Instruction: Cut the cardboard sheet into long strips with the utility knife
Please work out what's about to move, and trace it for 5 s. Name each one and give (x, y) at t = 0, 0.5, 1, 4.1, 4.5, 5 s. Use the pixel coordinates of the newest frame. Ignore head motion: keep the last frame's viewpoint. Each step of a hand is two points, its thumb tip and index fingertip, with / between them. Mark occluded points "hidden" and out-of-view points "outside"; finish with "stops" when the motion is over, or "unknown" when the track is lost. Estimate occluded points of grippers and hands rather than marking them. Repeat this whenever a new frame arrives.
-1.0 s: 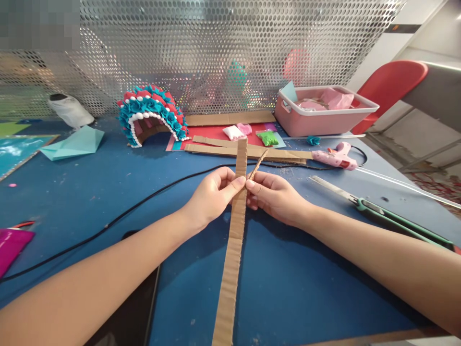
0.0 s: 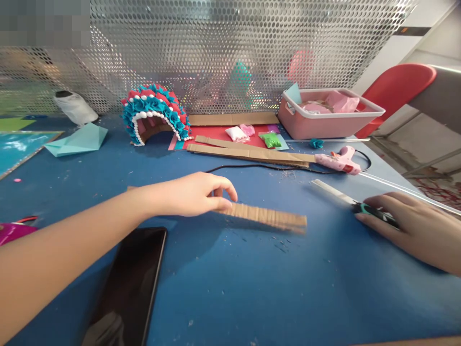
ridged cardboard strip: (225, 208) (236, 215) stops
green utility knife: (375, 212) (316, 221) (258, 223) hidden (255, 224) (255, 224)
left hand: (232, 205)/(232, 205) (230, 216)/(233, 216) (228, 228)/(236, 221) (232, 236)/(245, 223) (230, 235)/(240, 224) (231, 234)/(245, 224)
right hand: (355, 216)/(364, 211) (328, 230)/(299, 217) (313, 242)/(262, 225) unknown

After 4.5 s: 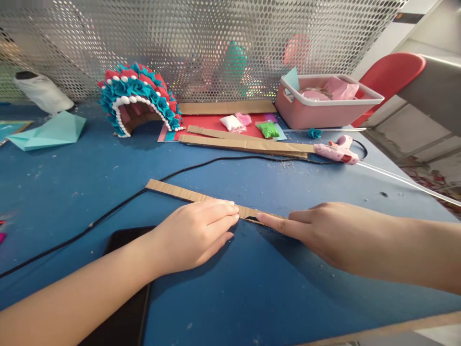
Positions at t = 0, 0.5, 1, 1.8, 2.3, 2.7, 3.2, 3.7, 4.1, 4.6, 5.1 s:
ridged cardboard strip: (236, 209) (236, 209) (238, 208) (237, 208) (239, 210) (242, 206) (243, 214) (241, 207) (242, 203) stops
green utility knife: (255, 219) (254, 219) hidden hidden hidden (328, 186) (365, 201) stops
left hand: (229, 233)/(239, 221) (230, 232)/(244, 220) (230, 230)/(244, 220) (230, 231)/(246, 221) (237, 216)/(246, 211) (271, 201)/(260, 203) (264, 195)/(251, 187) (248, 177)/(243, 181) (247, 175)/(243, 179) (244, 175)/(245, 178) (247, 177)/(248, 180)

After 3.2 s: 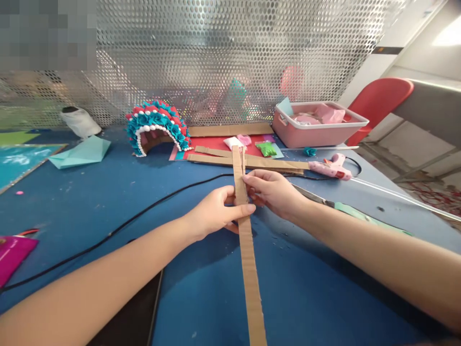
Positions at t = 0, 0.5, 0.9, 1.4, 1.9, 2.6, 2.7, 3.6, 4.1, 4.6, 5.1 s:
ridged cardboard strip: (244, 223) (242, 216) (243, 213) (243, 211) (243, 212) (241, 213) (240, 214) (239, 214) (239, 212) (241, 208) (243, 208)
left hand: (261, 206)/(252, 199) (248, 190)/(245, 194) (247, 189)/(244, 192) (245, 189)/(246, 191) (247, 190)/(248, 193) (245, 187)/(244, 191) (244, 187)/(241, 194) (241, 185)/(236, 193) (242, 184)/(240, 191) (246, 185)/(239, 195) (249, 186)/(247, 195)
right hand: (240, 173)/(246, 185) (239, 184)/(244, 193) (242, 180)/(247, 189) (243, 182)/(249, 190) (241, 185)/(248, 190) (240, 188)/(249, 193) (239, 187)/(248, 192) (238, 195)/(246, 202) (235, 193)/(244, 200) (243, 191)/(252, 197) (245, 186)/(253, 195)

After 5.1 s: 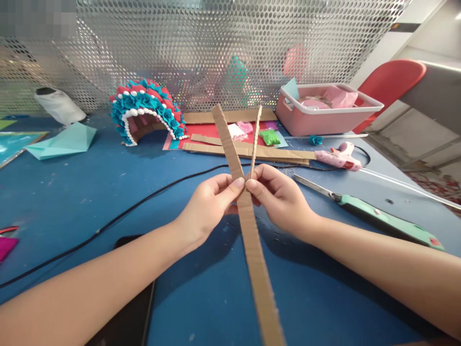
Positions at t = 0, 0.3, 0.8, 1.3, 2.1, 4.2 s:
ridged cardboard strip: (245, 206) (246, 208) (244, 206) (242, 201) (238, 195) (165, 184)
green utility knife: (367, 210) (367, 210) (367, 210) (367, 210) (367, 210) (337, 182)
left hand: (251, 180)/(249, 190) (249, 184)/(248, 197) (251, 187)/(248, 197) (245, 181)/(241, 197) (243, 178)/(237, 194) (339, 291)/(300, 208)
right hand: (247, 180)/(255, 190) (243, 185)/(252, 191) (247, 190)/(256, 198) (242, 185)/(250, 194) (249, 191)/(258, 201) (339, 181)/(317, 175)

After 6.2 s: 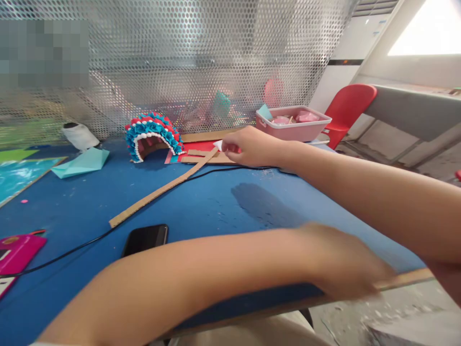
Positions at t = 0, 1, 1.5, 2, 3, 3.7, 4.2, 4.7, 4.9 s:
ridged cardboard strip: (171, 185) (195, 171) (246, 180) (200, 176) (205, 178) stops
smooth cardboard strip: (227, 161) (227, 161) (227, 161) (227, 161) (231, 145) (235, 152) (225, 175) (222, 171) (202, 162)
right hand: (231, 153)/(227, 153) (248, 172)/(248, 176) (239, 176)/(248, 185) (244, 173)/(244, 175) (237, 151)/(233, 151) (256, 152)/(257, 166) (227, 191)/(238, 205) (234, 192)/(242, 205) (233, 214)/(242, 221)

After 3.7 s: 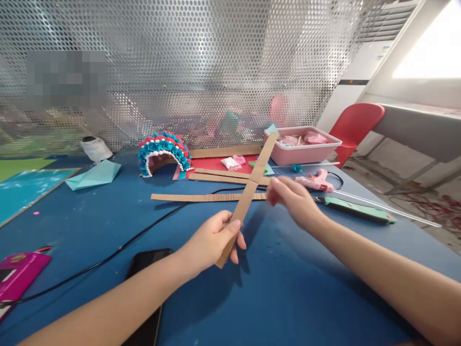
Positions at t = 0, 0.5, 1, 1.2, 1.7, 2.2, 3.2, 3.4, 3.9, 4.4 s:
smooth cardboard strip: (251, 186) (241, 213) (239, 207) (218, 195) (224, 196) (241, 201) (229, 210) (233, 209) (233, 206) (231, 214)
left hand: (246, 220)/(240, 229) (258, 255)/(257, 259) (251, 247)/(243, 258) (240, 227)/(235, 240) (248, 240)/(246, 251) (245, 243)/(246, 255) (249, 235)/(241, 248) (246, 238)/(242, 252) (248, 241)/(243, 252) (245, 238)/(240, 250)
right hand: (270, 181)/(270, 193) (240, 224)/(250, 237) (246, 224)/(254, 236) (245, 249)/(254, 255) (242, 239)/(250, 246) (242, 244)/(242, 249) (242, 237)/(245, 245) (242, 242)/(246, 247) (246, 247)/(249, 253) (240, 235)/(242, 244)

